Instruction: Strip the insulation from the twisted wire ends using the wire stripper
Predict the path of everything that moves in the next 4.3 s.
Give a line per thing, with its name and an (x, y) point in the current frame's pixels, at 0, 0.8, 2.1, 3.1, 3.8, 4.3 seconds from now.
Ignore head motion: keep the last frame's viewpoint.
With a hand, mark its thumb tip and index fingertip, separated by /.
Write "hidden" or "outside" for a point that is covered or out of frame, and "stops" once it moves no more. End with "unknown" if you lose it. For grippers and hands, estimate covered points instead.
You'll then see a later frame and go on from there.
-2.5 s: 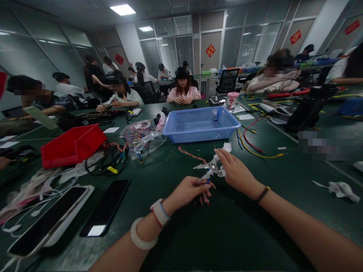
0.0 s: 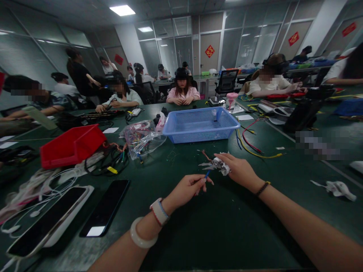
left hand: (207, 180)/(213, 183) (207, 180)/(213, 181) (205, 181)/(211, 184) (211, 184)/(215, 187) (211, 186)/(216, 190) (215, 188)/(217, 192)
right hand: (226, 167)/(215, 155) (227, 168)/(213, 152) (227, 163)/(222, 159) (232, 167)/(215, 153) (226, 162)/(221, 159) (231, 168)/(216, 156)

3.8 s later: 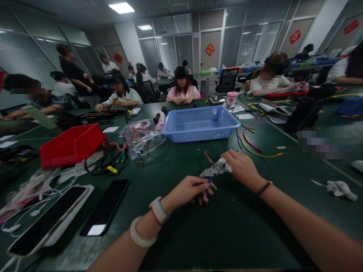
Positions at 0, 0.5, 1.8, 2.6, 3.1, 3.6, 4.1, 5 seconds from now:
left hand: (211, 185)/(216, 189) (215, 188)/(218, 192) (215, 191)/(217, 193) (216, 194)/(218, 198) (215, 186)/(216, 187) (215, 185)/(215, 187) (215, 188)/(217, 190) (216, 191)/(218, 192)
right hand: (227, 161)/(222, 159) (231, 167)/(216, 155) (229, 164)/(216, 155) (228, 165)/(218, 158) (228, 168)/(215, 155) (226, 165)/(217, 158) (226, 164)/(221, 162) (229, 168)/(214, 154)

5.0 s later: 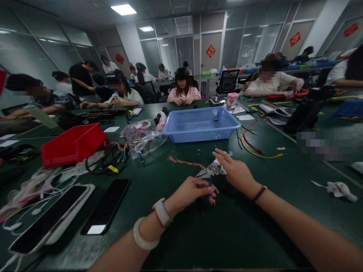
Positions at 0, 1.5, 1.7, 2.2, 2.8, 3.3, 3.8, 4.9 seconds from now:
tissue-wrapped wire stripper: (217, 168) (218, 165) (222, 160) (226, 153) (220, 127) (221, 148) (221, 162) (222, 180)
blue wire with twisted copper end: (210, 179) (209, 178) (206, 173) (201, 167) (200, 165) (198, 164) (199, 167) (203, 165)
left hand: (216, 191)/(218, 192) (215, 189)/(217, 190) (213, 185)/(215, 186) (208, 176)/(210, 176) (206, 175)/(209, 176) (202, 172)/(205, 172) (201, 174)/(202, 175) (200, 171)/(205, 174)
right hand: (230, 168)/(214, 154) (230, 165)/(217, 155) (234, 163)/(223, 151) (235, 155)/(227, 146) (218, 135)/(218, 136) (231, 152)/(223, 139) (229, 165)/(221, 155) (221, 192)/(221, 198)

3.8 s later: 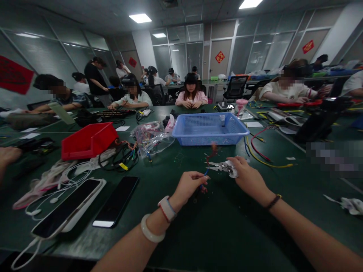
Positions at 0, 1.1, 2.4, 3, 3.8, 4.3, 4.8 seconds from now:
tissue-wrapped wire stripper: (228, 168) (230, 186) (225, 186) (228, 184) (241, 161) (231, 166) (229, 168)
blue wire with twisted copper end: (206, 171) (212, 169) (208, 164) (207, 162) (216, 170) (217, 172) (216, 173)
left hand: (209, 178)/(209, 179) (208, 175)/(213, 178) (203, 168)/(201, 183) (202, 167)/(204, 176) (206, 175)/(209, 183) (209, 178)/(210, 186) (209, 177)/(210, 187)
right hand: (236, 171)/(229, 161) (230, 197)/(229, 203) (223, 198)/(218, 206) (227, 195)/(218, 198) (243, 166)/(236, 152) (242, 170)/(230, 153) (242, 171)/(228, 153)

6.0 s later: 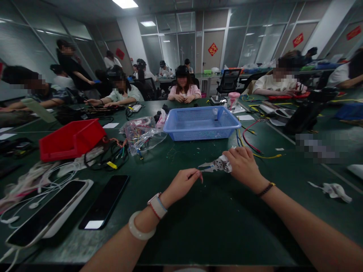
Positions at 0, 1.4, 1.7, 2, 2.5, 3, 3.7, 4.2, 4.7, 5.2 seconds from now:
blue wire with twisted copper end: (205, 168) (206, 176) (206, 177) (206, 178) (206, 179) (208, 172) (205, 176) (206, 175) stops
left hand: (201, 173)/(203, 182) (205, 179)/(212, 181) (206, 181)/(213, 185) (208, 181)/(213, 187) (210, 184)/(213, 188) (210, 183)/(211, 186) (211, 184)/(213, 183) stops
right hand: (228, 160)/(223, 156) (233, 160)/(222, 153) (233, 160)/(220, 152) (233, 161)/(219, 153) (233, 162)/(218, 152) (232, 166)/(218, 151) (226, 164)/(216, 154) (223, 162)/(219, 160) (225, 162)/(220, 159) (227, 163)/(220, 159)

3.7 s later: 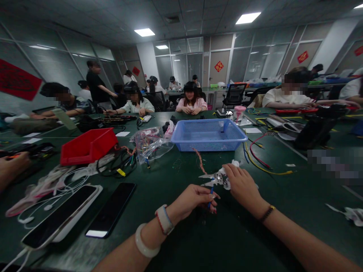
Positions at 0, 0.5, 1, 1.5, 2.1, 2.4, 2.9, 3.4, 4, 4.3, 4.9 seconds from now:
blue wire with twisted copper end: (212, 189) (212, 188) (214, 188) (215, 188) (215, 190) (215, 191) (215, 193) (217, 195) (217, 194) (216, 195) (216, 191)
left hand: (217, 198)/(220, 198) (217, 199)/(219, 200) (217, 200)/(220, 201) (218, 201)/(220, 200) (218, 201)/(221, 202) (219, 203)/(221, 203) (218, 203)/(222, 204) (220, 206)/(223, 207) (219, 205)/(223, 206) (219, 204)/(223, 206) (219, 204)/(221, 204)
right hand: (233, 178)/(223, 167) (230, 175)/(226, 173) (233, 176)/(227, 172) (234, 177)/(227, 172) (236, 178)/(224, 169) (237, 176)/(226, 166) (237, 176)/(226, 167) (235, 175)/(228, 171) stops

